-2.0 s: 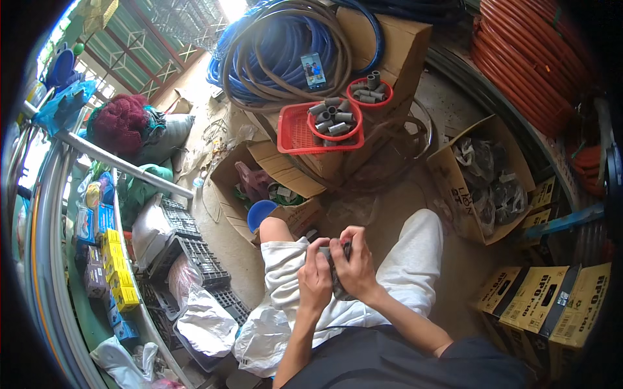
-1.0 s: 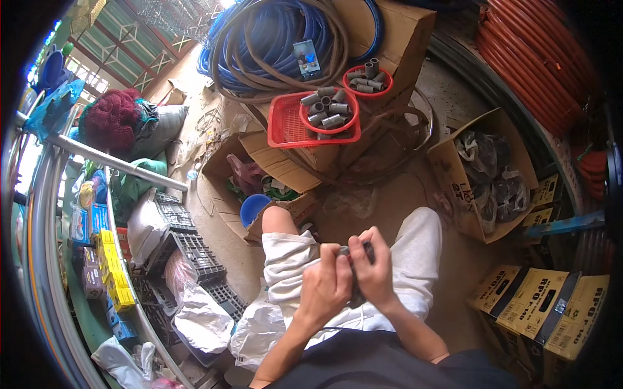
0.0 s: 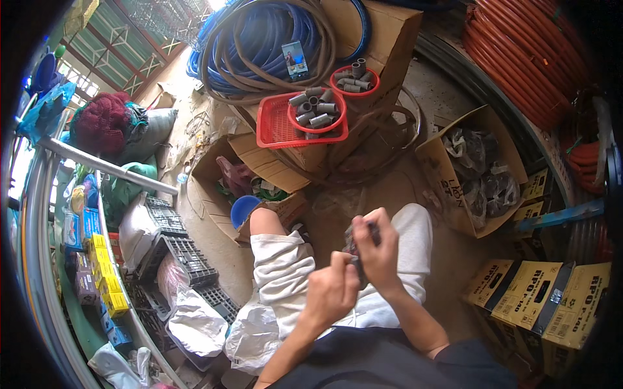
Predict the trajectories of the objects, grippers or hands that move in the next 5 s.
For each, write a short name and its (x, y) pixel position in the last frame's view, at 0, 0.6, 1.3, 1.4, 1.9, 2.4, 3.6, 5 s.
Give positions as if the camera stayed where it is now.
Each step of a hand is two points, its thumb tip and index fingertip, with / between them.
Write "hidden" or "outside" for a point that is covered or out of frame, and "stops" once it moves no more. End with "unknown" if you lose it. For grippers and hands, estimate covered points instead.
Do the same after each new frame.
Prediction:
gray PVC pipe fitting: (353, 261) hidden hidden hidden hidden (308, 276) hidden hidden
dark patterned rag: (360, 247) (348, 268) (348, 267) (353, 261) (346, 281) (329, 295) (344, 285) (345, 284)
left hand: (348, 262)/(345, 257) (335, 254)/(327, 255) (332, 265)/(334, 274) (331, 264)/(337, 272) (329, 274)/(330, 277) (288, 259)/(312, 267) (323, 268)/(337, 258) (315, 262)/(343, 258)
right hand: (351, 225)/(360, 236) (346, 235)/(352, 245) (340, 236)/(355, 250) (343, 232)/(360, 246) (344, 243)/(347, 252) (325, 266)/(333, 270) (340, 248)/(349, 260) (330, 257)/(335, 263)

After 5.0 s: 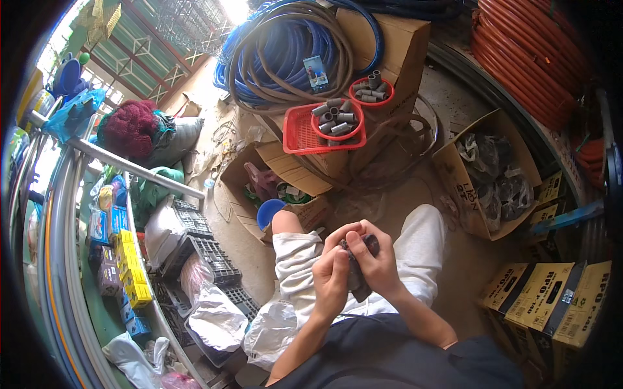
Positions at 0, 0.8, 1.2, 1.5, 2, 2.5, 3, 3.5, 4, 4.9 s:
gray PVC pipe fitting: hidden (329, 259) (327, 258) (325, 257) (319, 271) (333, 283) (341, 271) (332, 278) (336, 278) (334, 269)
dark patterned rag: (358, 265) (345, 281) (344, 276) (339, 272) (339, 289) (353, 291) (360, 279) (349, 298) (356, 278) (352, 277)
left hand: (333, 242)/(357, 242) (312, 232)/(340, 232) (307, 232)/(331, 252) (314, 244)/(341, 245) (307, 242)/(334, 237) (320, 254)/(343, 267) (329, 247)/(335, 256) (319, 248)/(335, 271) (319, 253)/(340, 267) (313, 250)/(334, 257)
right hand: (346, 240)/(350, 247) (340, 248)/(347, 259) (336, 250)/(343, 257) (326, 248)/(335, 252) (328, 257)/(337, 260) (336, 270)/(343, 271) (346, 253)/(355, 257) (343, 265)/(346, 272) (336, 256)/(350, 260) (339, 251)/(352, 259)

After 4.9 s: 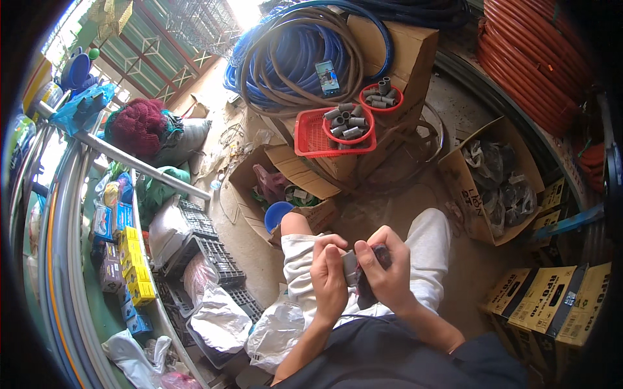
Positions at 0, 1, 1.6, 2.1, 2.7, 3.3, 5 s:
gray PVC pipe fitting: (349, 265) (342, 257) (327, 277) (330, 279) (329, 268) (326, 274) (341, 288)
dark patterned rag: (368, 273) (355, 273) (355, 287) (352, 294) (349, 271) (362, 269) (344, 265)
left hand: (330, 246)/(349, 255) (329, 249)/(338, 245) (311, 253)/(332, 265) (316, 253)/(333, 266) (327, 254)/(335, 254) (340, 267)/(339, 267) (360, 286)/(357, 279)
right hand: (356, 247)/(367, 255) (350, 254)/(351, 251) (345, 269)/(338, 264) (338, 287)/(335, 274) (346, 265)/(336, 247) (351, 273)/(350, 260) (356, 297)/(345, 263)

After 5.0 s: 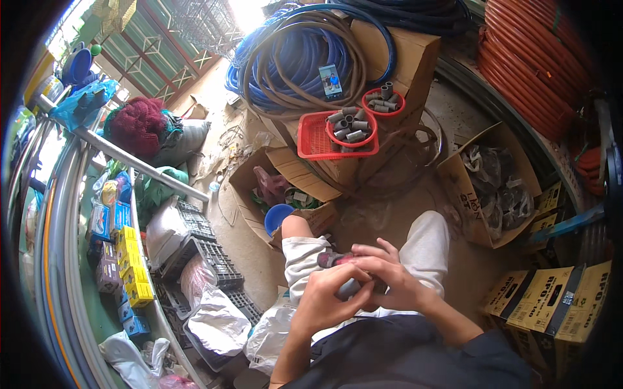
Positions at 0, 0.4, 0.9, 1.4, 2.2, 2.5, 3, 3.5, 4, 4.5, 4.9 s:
gray PVC pipe fitting: (349, 288) (327, 281) (346, 281) (344, 282) (363, 291) (354, 294) (352, 294) (354, 294) (341, 290) (356, 287) (350, 293)
dark patterned rag: (350, 265) (376, 285) (373, 284) (378, 284) (386, 286) (381, 295) (382, 294) (378, 287) (362, 283) (376, 299) (376, 280)
left hand: (367, 285)/(364, 278) (351, 276)/(348, 270) (340, 262)/(352, 265) (355, 266)/(355, 273) (362, 267)/(360, 275) (351, 265)/(351, 276) (349, 267)/(349, 275) (350, 267)/(350, 275) (332, 257)/(339, 270) (348, 266)/(349, 269) (346, 260)/(355, 271)
right hand: (362, 297)/(353, 263) (371, 282)/(369, 261) (371, 281)/(365, 270) (370, 289)/(365, 274) (378, 294)/(373, 279) (371, 303)/(366, 290) (366, 300)/(364, 288) (366, 295)/(366, 281) (370, 298)/(350, 289) (364, 284)/(365, 273) (365, 299)/(355, 286)

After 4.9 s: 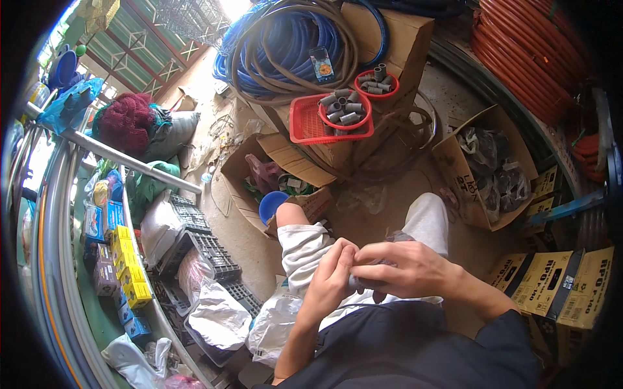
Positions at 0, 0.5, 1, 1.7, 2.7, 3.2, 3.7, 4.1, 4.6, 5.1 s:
gray PVC pipe fitting: (354, 282) (352, 282) (349, 283) (330, 256) (348, 279) (356, 298) (356, 299) (355, 299) (368, 279) (363, 269)
dark patterned rag: (382, 267) (373, 275) (374, 284) (381, 251) (384, 278) (380, 305) (371, 308) (370, 303) (374, 290) (369, 269)
left hand: (349, 247)/(358, 259) (350, 252)/(357, 263) (337, 254)/(344, 258) (329, 257)/(323, 233) (356, 275)/(356, 263) (365, 305)/(358, 299) (346, 298)/(347, 288) (352, 285)/(352, 270) (368, 284)/(361, 272) (363, 274)/(357, 261)
right hand: (370, 287)/(359, 275) (383, 287)/(369, 278) (369, 291)/(360, 281) (391, 243)/(387, 222) (374, 281)/(370, 268) (367, 299)/(368, 285) (378, 284)/(372, 266) (362, 313)/(374, 287) (380, 260)/(370, 255) (373, 251)/(373, 246)

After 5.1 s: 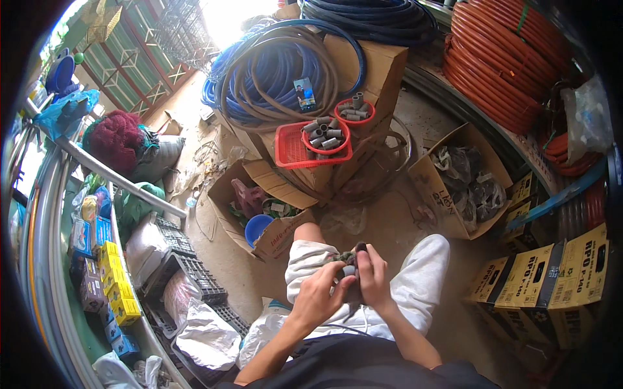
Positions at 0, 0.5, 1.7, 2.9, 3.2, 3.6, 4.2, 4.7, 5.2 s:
gray PVC pipe fitting: (349, 271) hidden (340, 267) (339, 260) (342, 261) (337, 261) (331, 258) (345, 271) (340, 265)
dark patterned rag: (354, 272) (351, 270) (354, 276) (353, 276) (357, 276) (351, 271) (345, 262) (365, 281) (344, 267)
right hand: (356, 255)/(356, 252) (351, 279)/(359, 248) (348, 261)/(344, 266) (350, 249)/(344, 255) (351, 254)/(334, 251) (345, 256)/(342, 248) (341, 254)/(341, 249) (341, 249)/(327, 261) (339, 241)/(327, 249)

